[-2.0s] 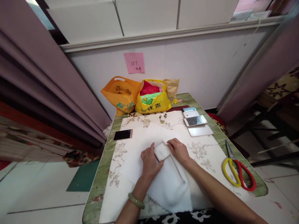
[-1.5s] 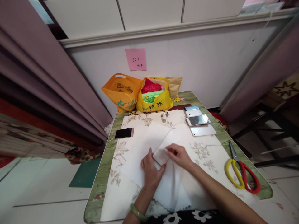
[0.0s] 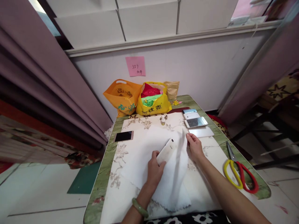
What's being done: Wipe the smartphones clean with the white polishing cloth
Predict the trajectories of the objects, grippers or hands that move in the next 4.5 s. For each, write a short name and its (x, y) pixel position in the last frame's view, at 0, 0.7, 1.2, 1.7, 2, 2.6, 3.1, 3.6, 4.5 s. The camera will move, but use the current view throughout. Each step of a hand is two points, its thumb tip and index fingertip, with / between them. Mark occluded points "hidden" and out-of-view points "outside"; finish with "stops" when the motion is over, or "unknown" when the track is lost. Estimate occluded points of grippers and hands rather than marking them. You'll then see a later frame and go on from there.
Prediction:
white smartphone with black screen: (165, 152) (164, 150) (165, 149) (166, 147) (165, 143) (160, 142) (157, 140) (157, 144) (156, 150)
left hand: (163, 162)/(161, 156) (162, 157)/(161, 156) (162, 156)/(162, 154) (163, 156)/(162, 154) (163, 152)/(161, 141) (159, 140)/(163, 140) (154, 145)/(160, 145) unknown
right hand: (187, 135)/(186, 136) (172, 138)/(170, 138) (173, 137)/(171, 137) (175, 137)/(175, 141) (174, 140)/(173, 141) (174, 141)/(175, 141) (165, 154)/(161, 147) (157, 159)/(151, 151) (158, 149)/(156, 138)

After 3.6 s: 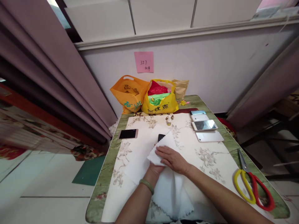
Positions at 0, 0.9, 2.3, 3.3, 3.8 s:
white smartphone with black screen: (162, 145) (161, 151) (162, 149) (164, 148) (159, 150)
white polishing cloth: (167, 178) (167, 181) (170, 180) (175, 179) (174, 177)
right hand: (162, 161)/(156, 152) (163, 151)/(161, 139) (189, 154)/(187, 151) (192, 200)/(197, 218) (210, 191)/(213, 200)

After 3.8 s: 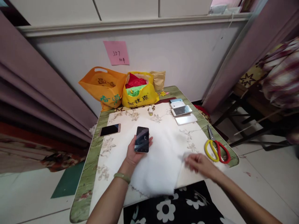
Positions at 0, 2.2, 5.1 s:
white smartphone with black screen: (142, 139) (144, 133) hidden
white polishing cloth: (156, 159) (147, 174) (149, 173)
left hand: (136, 137)/(144, 133) (143, 146)/(146, 141) (141, 144)/(144, 139)
right hand: (185, 161)/(188, 168) (136, 162)/(133, 145) (138, 155)/(135, 142)

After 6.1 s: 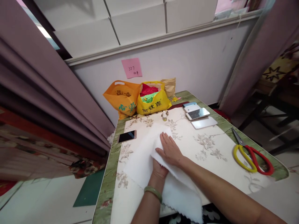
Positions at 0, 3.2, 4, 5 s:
right hand: (157, 149)/(161, 136) (186, 136)/(180, 136) (166, 161)/(159, 145) (175, 190)/(164, 163)

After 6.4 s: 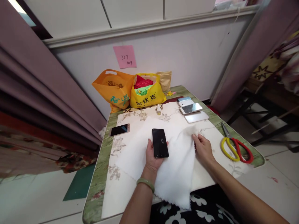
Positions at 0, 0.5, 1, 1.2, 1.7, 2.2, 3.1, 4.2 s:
white smartphone with black screen: (160, 143) (165, 149) (135, 144) (134, 142) (131, 143) (165, 138) (161, 133) (165, 132)
white polishing cloth: hidden (172, 162) (161, 158) (161, 157) (169, 156) (174, 152) (164, 155) (165, 157)
left hand: (151, 139)/(159, 136) (156, 147)/(161, 143) (126, 144)/(130, 137) (123, 142)/(128, 134) (122, 143)/(127, 135) (156, 130)/(168, 131) (152, 132)/(165, 131) (156, 132)/(167, 132)

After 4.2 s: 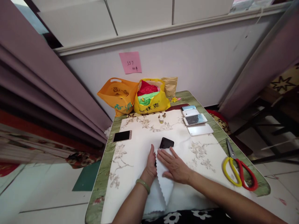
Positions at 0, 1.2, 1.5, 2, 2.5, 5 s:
white polishing cloth: (164, 174) (165, 167) (163, 176) (163, 176) (166, 176) (169, 173)
left hand: (156, 145)/(168, 146) (156, 143)/(168, 144) (154, 145)/(166, 146) (154, 145)/(166, 145) (162, 151)/(165, 144) (176, 155)/(172, 140)
right hand: (163, 171)/(159, 154) (171, 155)/(172, 141) (165, 174)/(159, 161) (163, 171)/(158, 158) (185, 177)/(183, 174) unknown

